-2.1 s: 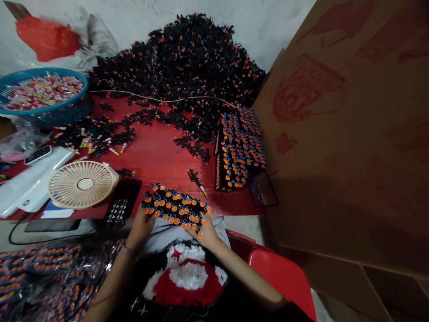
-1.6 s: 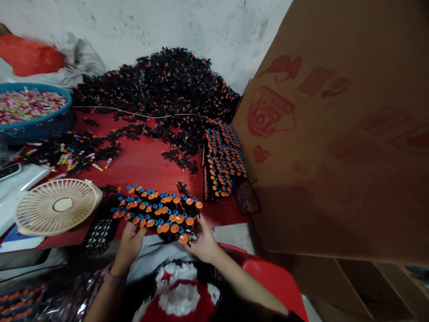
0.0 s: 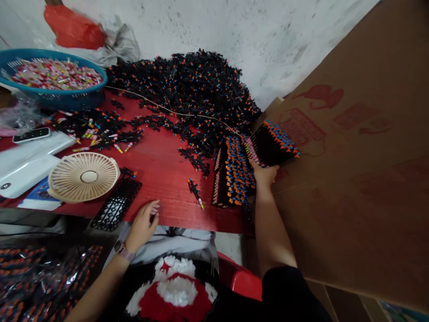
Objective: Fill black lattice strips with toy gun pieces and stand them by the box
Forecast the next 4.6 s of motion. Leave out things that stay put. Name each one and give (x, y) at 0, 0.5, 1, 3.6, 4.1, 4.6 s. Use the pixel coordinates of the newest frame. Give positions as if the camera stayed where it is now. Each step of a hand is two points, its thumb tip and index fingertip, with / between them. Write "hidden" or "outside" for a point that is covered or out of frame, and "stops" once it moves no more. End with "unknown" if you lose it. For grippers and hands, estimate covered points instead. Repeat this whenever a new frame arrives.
black lattice strip: (117, 203) (117, 203) (125, 203) hidden (167, 220) (160, 220)
bunch of candy-tipped toy guns: (99, 131) (99, 131) (99, 131) (110, 145) (143, 159) (171, 163)
black toy gun with orange end: (196, 193) (196, 193) (195, 193) hidden (162, 205) (145, 201)
left hand: (155, 214)/(158, 202) (143, 215)/(144, 204) (133, 213)/(120, 201) unknown
right hand: (248, 162)/(272, 163) (256, 182)/(279, 177) (199, 203)/(198, 203) (81, 140)/(82, 134) (127, 161)/(119, 151) (157, 176)/(145, 166)

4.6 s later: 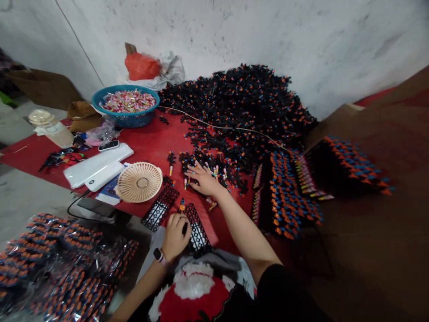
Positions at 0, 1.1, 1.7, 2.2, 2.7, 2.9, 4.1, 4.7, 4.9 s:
black lattice strip: (196, 229) (198, 237) (203, 236) (203, 234) (199, 229) (204, 228) (198, 222) (203, 229) (200, 220)
black toy gun with orange end: (182, 207) (187, 213) (190, 215) (192, 217) (191, 216) (190, 215) stops
black toy gun with orange end: hidden (226, 221) (218, 223) (214, 223) (195, 225) (195, 224) (193, 225) stops
black toy gun with orange end: hidden hidden hidden hidden hidden (206, 198) (200, 223) stops
black toy gun with orange end: hidden hidden hidden hidden hidden hidden hidden (217, 206) (214, 222)
left hand: (187, 222)/(189, 223) (185, 220)/(181, 217) (185, 217)/(188, 218) (186, 216)/(188, 219) (180, 218)/(187, 218) stops
right hand: (194, 184)/(184, 173) (231, 229)/(232, 223) (198, 222)/(199, 221) (194, 221)/(193, 219) (191, 223)/(187, 221) (204, 200)/(201, 199) (191, 225)/(191, 221) (208, 214)/(208, 214) (199, 224)/(198, 224)

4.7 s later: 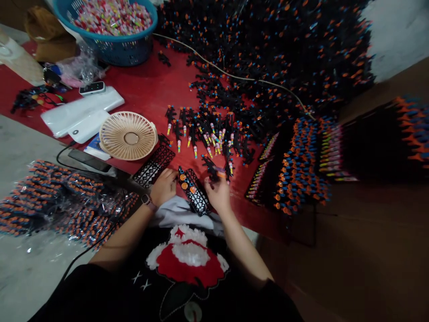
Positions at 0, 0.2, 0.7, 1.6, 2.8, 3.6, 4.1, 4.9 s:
black lattice strip: (195, 192) (193, 184) (192, 180) (197, 183) (193, 181) stops
black toy gun with orange end: (193, 190) (192, 188) (190, 187) (188, 184) (186, 184) (189, 184) stops
black toy gun with orange end: (213, 172) (208, 187) (201, 190) (189, 194) (187, 193) (190, 193) (192, 196) (189, 197)
black toy gun with orange end: hidden (211, 167) (211, 167) (195, 194) (196, 195) (197, 195) (198, 196) (195, 198)
black toy gun with orange end: hidden hidden hidden hidden hidden (229, 207) (215, 200) (200, 203)
left hand: (173, 180)/(180, 178) (175, 179)/(180, 178) (173, 180)/(179, 178) (173, 180)/(179, 177) (172, 180)/(178, 178) (174, 179)/(179, 177) (182, 186)/(183, 174) (184, 185)/(180, 178)
right hand: (202, 179)/(202, 179) (192, 188)/(191, 187) unknown

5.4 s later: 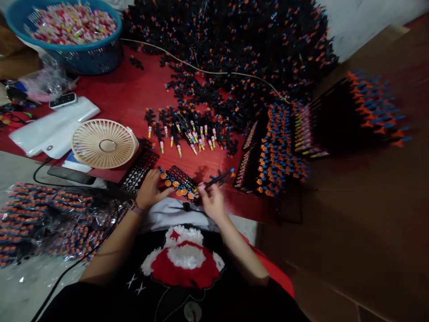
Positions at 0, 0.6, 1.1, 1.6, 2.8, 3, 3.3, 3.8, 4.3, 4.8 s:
black toy gun with orange end: (217, 180) (198, 195) (201, 195) (203, 192) hidden hidden hidden hidden hidden hidden
black toy gun with orange end: hidden hidden hidden (213, 179) (199, 199) (200, 196) (203, 190) (203, 187) hidden hidden
black toy gun with orange end: hidden hidden hidden hidden (206, 163) (206, 163) (206, 163) (212, 173) (218, 192) (205, 194)
left hand: (174, 187)/(167, 181) (174, 186)/(167, 181) (174, 186)/(165, 180) (168, 179)/(165, 181) (165, 176)/(166, 176) stops
right hand: (200, 187)/(199, 185) (188, 198)/(185, 195) (199, 147)/(198, 137) (215, 182)/(215, 176) (188, 196)/(187, 194) unknown

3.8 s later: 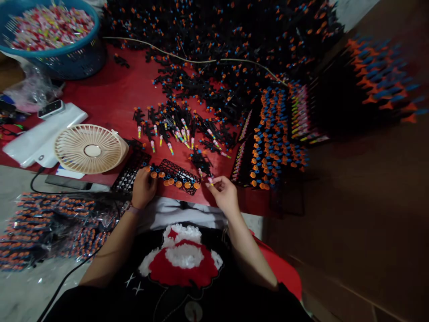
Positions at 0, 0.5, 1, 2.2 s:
black toy gun with orange end: (204, 170) (212, 190) (198, 192) (201, 193)
black toy gun with orange end: hidden (205, 170) (205, 170) (215, 191)
right hand: (205, 183)/(209, 184) (187, 190)/(191, 189) (185, 195)/(180, 192) (197, 196)/(192, 191)

